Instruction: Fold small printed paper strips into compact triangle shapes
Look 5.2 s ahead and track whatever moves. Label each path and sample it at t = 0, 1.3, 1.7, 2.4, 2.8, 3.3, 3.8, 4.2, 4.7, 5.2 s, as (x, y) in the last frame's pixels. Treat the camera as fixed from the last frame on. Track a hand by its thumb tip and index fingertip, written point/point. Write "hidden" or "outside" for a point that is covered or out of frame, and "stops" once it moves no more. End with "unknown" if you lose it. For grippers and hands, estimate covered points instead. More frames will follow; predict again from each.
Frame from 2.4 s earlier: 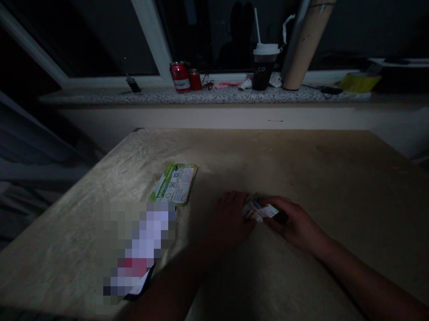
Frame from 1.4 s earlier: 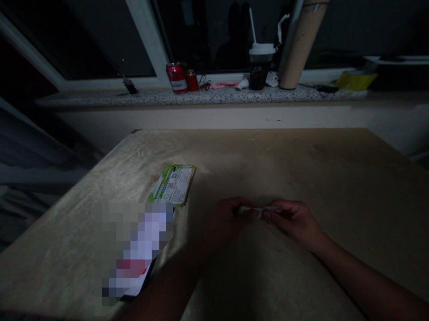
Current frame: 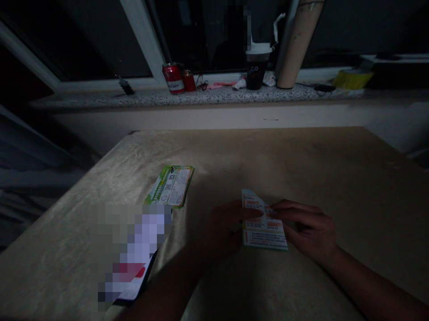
small folded printed paper: (261, 224) (253, 220) (255, 221) (255, 222) (256, 218) (256, 219) (253, 216) (255, 217) stops
left hand: (255, 227)/(264, 219) (254, 219)/(249, 213) (252, 219)/(252, 215) (252, 223)/(251, 217) (259, 232)/(259, 228) (258, 233)/(259, 228) (253, 240)/(261, 229) (255, 245)/(261, 234) (255, 243)/(261, 234) (256, 235)/(258, 226)
right hand: (273, 222)/(269, 219) (261, 222)/(261, 221) (263, 222)/(264, 221) (260, 224)/(268, 222) (259, 224)/(265, 221) (263, 212)/(264, 209) (264, 220)/(258, 205) (263, 213)/(258, 201) (264, 201)/(260, 193) (268, 215)/(259, 205)

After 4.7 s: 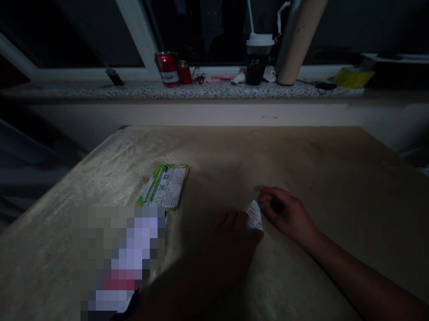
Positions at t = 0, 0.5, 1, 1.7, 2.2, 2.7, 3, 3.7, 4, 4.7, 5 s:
small folded printed paper: (253, 218) (255, 220) (255, 220) (254, 221) (253, 225) (256, 224) (255, 224) (256, 220) (261, 227) (263, 228) (257, 235)
left hand: (254, 245)/(260, 236) (255, 237)/(257, 228) (257, 238)/(258, 232) (258, 248)/(258, 232) (252, 258)/(256, 224) (261, 256)/(262, 226) (260, 259)/(260, 226) (255, 238)/(254, 210) (247, 223)/(255, 219) (244, 222)/(250, 225) (243, 236)/(249, 235)
right hand: (263, 202)/(259, 193) (267, 216)/(257, 206) (261, 208)/(260, 206) (263, 230)/(258, 208) (263, 212)/(260, 208) (270, 240)/(254, 221) (270, 238)/(255, 218) (268, 218)/(257, 217) (271, 222)/(263, 219) (272, 222)/(262, 222) (269, 238)/(257, 232)

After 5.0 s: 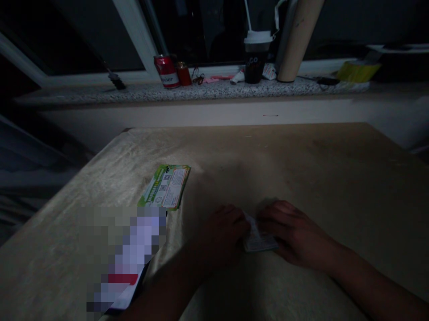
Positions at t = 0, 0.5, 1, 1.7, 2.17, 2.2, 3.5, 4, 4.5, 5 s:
small folded printed paper: (257, 235) (254, 224) (253, 221) stops
left hand: (243, 236)/(249, 235) (247, 234)/(247, 236) (245, 227)/(242, 225) (247, 226)/(240, 228) (246, 223)/(240, 226) (246, 223)/(239, 226) (249, 227)/(242, 226) (255, 226)/(244, 222) stops
right hand: (269, 238)/(257, 232) (265, 236)/(263, 235) (263, 225)/(264, 228) (263, 223)/(270, 230) (264, 221)/(269, 229) stops

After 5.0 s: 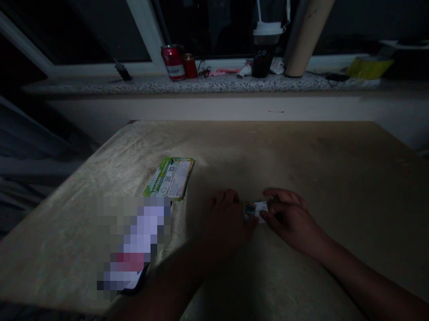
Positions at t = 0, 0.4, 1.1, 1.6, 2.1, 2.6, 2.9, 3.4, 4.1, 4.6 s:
small folded printed paper: (256, 211) (257, 211) (257, 212) (256, 211) (256, 211) (256, 211) (254, 212) (254, 211) (262, 206) (268, 214)
left hand: (256, 218)/(244, 216) (257, 218)/(244, 215) (256, 218)/(245, 214) (256, 218)/(245, 214) (254, 217)/(244, 216) (254, 219)/(241, 215) (244, 219)/(235, 220) (240, 217)/(241, 198) (255, 207)/(251, 200) (264, 214)/(261, 210)
right hand: (266, 213)/(269, 221) (265, 219)/(271, 222) (271, 217)/(274, 219) (272, 214)/(276, 215) (273, 217)/(276, 217) (273, 216)/(277, 216) (273, 216)/(278, 216) (272, 216)/(273, 211) (271, 210)/(275, 215) (272, 212)/(273, 206)

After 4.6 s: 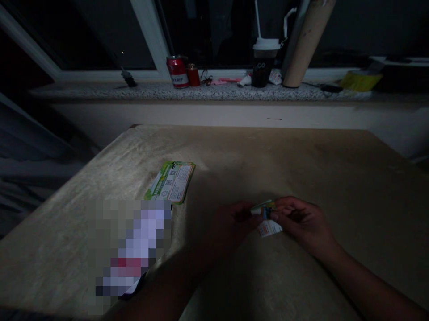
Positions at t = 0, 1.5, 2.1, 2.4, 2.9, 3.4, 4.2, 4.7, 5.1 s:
small folded printed paper: (267, 218) (271, 225) (275, 228) (275, 228) (275, 219) (270, 220) (270, 224) (275, 241) (270, 221)
left hand: (263, 219)/(259, 215) (262, 218)/(266, 208) (266, 222)/(272, 212) (266, 222)/(268, 207) (270, 226)/(267, 210) (268, 227)/(269, 230) (263, 226)/(263, 216) (262, 236)/(265, 235) (257, 220)/(257, 223)
right hand: (270, 217)/(272, 210) (272, 214)/(273, 214) (274, 214)/(277, 216) (274, 213)/(276, 218) (278, 207)/(282, 209) (280, 213)/(280, 208) (279, 219)/(280, 220) (272, 233)/(268, 233) (277, 235)/(266, 225)

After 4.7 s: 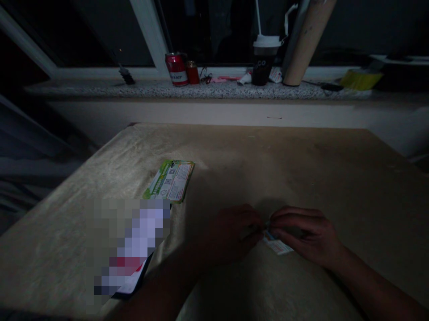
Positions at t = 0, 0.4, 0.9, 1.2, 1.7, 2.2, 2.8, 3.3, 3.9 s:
small folded printed paper: (275, 240) (270, 220) (275, 224) (277, 219) (273, 216) (275, 234) (274, 215) (277, 216) (272, 216)
left hand: (262, 235)/(265, 234) (257, 219)/(257, 222) (269, 242)/(273, 236) (270, 235)/(270, 237) (266, 227)/(268, 226) (261, 237)/(273, 235) (271, 227)/(272, 228) (266, 219)/(254, 209) (265, 213)/(265, 215)
right hand: (272, 232)/(268, 232) (276, 234)/(266, 224) (275, 230)/(266, 222) (280, 223)/(269, 216) (276, 226)/(266, 220) (285, 239)/(274, 234) (279, 218)/(276, 231) (279, 218)/(281, 233) (272, 218)/(277, 235)

